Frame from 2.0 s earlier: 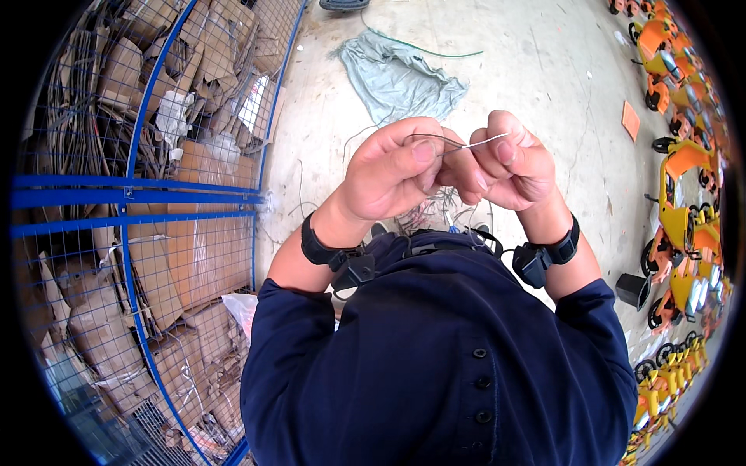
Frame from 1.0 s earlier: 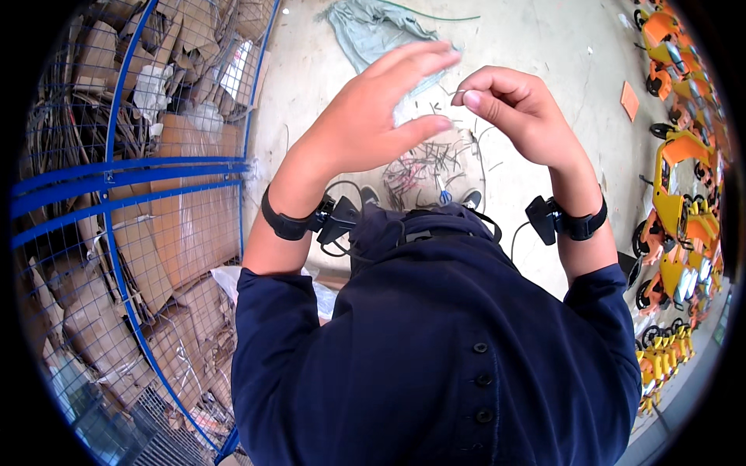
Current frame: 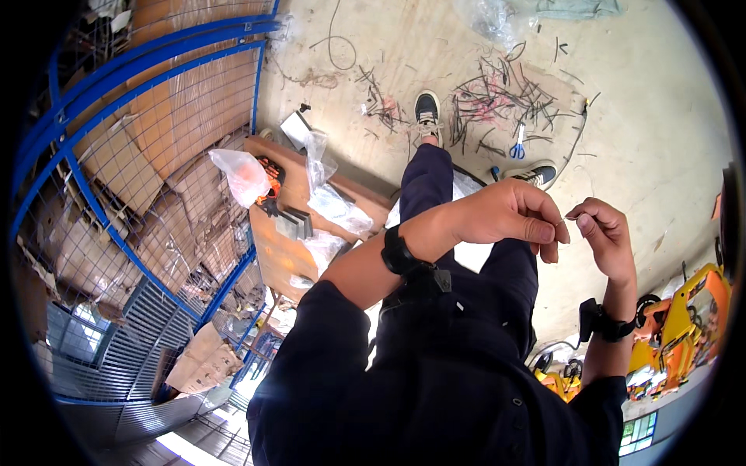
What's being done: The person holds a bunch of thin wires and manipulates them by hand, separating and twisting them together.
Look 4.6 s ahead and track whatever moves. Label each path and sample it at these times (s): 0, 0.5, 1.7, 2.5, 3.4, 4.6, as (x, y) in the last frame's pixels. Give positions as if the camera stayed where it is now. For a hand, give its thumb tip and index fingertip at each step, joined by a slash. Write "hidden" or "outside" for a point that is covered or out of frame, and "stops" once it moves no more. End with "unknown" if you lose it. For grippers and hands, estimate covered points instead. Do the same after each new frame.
thin silver wire strands: (565, 219) (522, 119) (532, 159) (500, 168) (509, 175) (503, 169)
left hand: (552, 235)/(560, 236) (508, 68)/(522, 77) (535, 95)/(546, 85) (500, 166)/(508, 161) (507, 170)/(507, 176) (507, 166)/(511, 161)
right hand: (579, 216)/(572, 220) (532, 125)/(526, 123) (541, 164)/(538, 160) (504, 179)/(502, 173) (514, 183)/(515, 183) (503, 185)/(504, 181)

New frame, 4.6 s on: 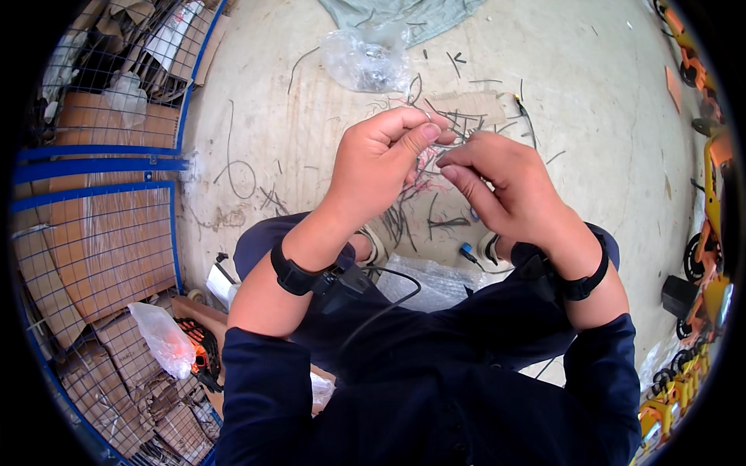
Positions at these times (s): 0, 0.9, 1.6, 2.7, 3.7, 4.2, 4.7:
thin silver wire strands: (435, 140) (445, 128) (423, 128) (420, 130) (449, 149) (412, 127) (448, 152)
left hand: (435, 126)/(442, 124) (416, 123)/(447, 133) (427, 120)/(438, 123) (411, 129)/(443, 126) (438, 157)/(458, 174) (396, 102)/(423, 103) (447, 146)/(458, 163)
right hand: (456, 174)/(452, 164) (461, 132)/(464, 129) (444, 182)/(438, 172) (440, 168)/(437, 172) (465, 144)/(466, 133) (443, 186)/(433, 171) (457, 159)/(463, 147)

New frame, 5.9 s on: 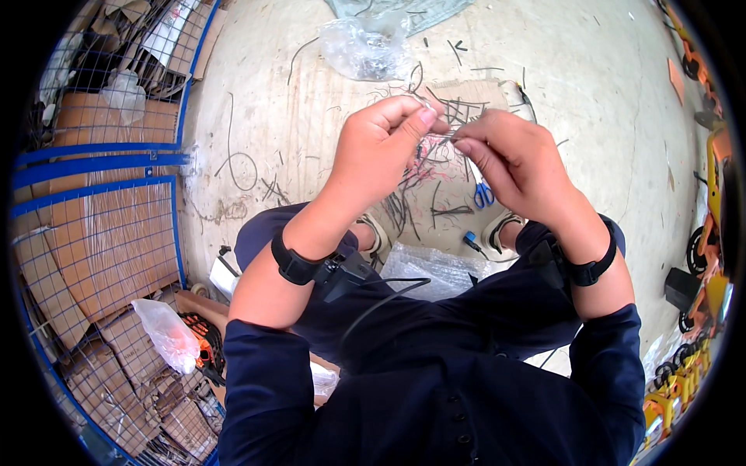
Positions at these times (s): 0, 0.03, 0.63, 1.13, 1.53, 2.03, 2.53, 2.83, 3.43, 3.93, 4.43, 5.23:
thin silver wire strands: (434, 119) (438, 120) (457, 127) (420, 106) (460, 135) (416, 104) (457, 133) (458, 133) (443, 130) (433, 120) (437, 125) (445, 125)
left hand: (432, 110)/(439, 114) (436, 114)/(446, 120) (436, 126)/(462, 143) (424, 106)/(432, 108) (451, 139)/(465, 160) (409, 94)/(434, 102) (454, 136)/(463, 152) (444, 136)/(460, 155) (416, 115)/(439, 132) (424, 106)/(445, 111) (424, 120)/(447, 125) (439, 125)/(451, 122)
right hand: (466, 148)/(464, 141) (468, 143)/(466, 136) (467, 125)/(463, 120) (453, 173)/(449, 164) (478, 122)/(480, 116) (453, 175)/(445, 166) (475, 131)/(472, 124) (469, 125)/(458, 116) (462, 140)/(443, 134) (452, 146)/(457, 143) (442, 139)/(453, 128) (450, 130)/(451, 126)

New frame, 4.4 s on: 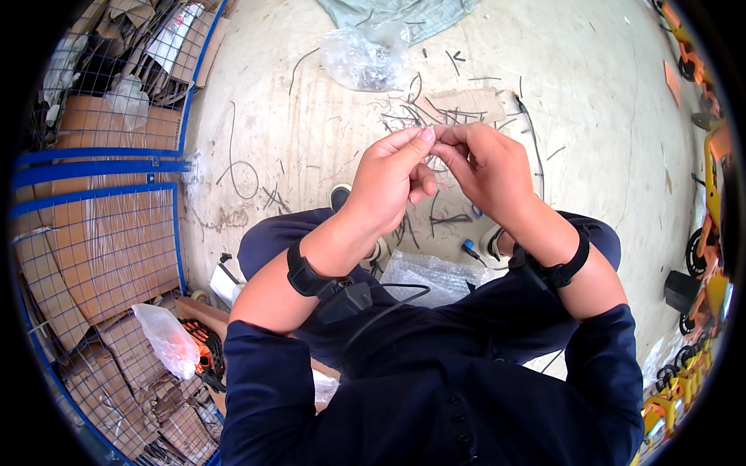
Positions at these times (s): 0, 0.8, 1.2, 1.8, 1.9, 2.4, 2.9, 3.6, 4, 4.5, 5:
thin silver wire strands: (434, 135) (441, 135) (439, 138) (436, 139) (437, 139) (454, 121) (445, 144) (440, 149) (446, 153) (440, 144) (440, 141)
left hand: (421, 131)/(443, 135) (436, 136)/(447, 133) (436, 145)/(439, 139) (429, 147)/(431, 142) (431, 148)/(432, 145) (427, 133)/(406, 105) (434, 142)/(440, 127) (427, 144)/(430, 135) (434, 153)/(437, 144) (433, 135)/(434, 134) (429, 133)/(439, 138)
right hand: (439, 149)/(449, 139) (447, 140)/(447, 136) (442, 146)/(447, 145) (439, 148)/(441, 148) (440, 151)/(442, 149) (465, 129)/(463, 135) (450, 168)/(456, 168) (458, 160)/(453, 148) (456, 140)/(455, 138) (452, 147)/(446, 146) (452, 144)/(443, 142)

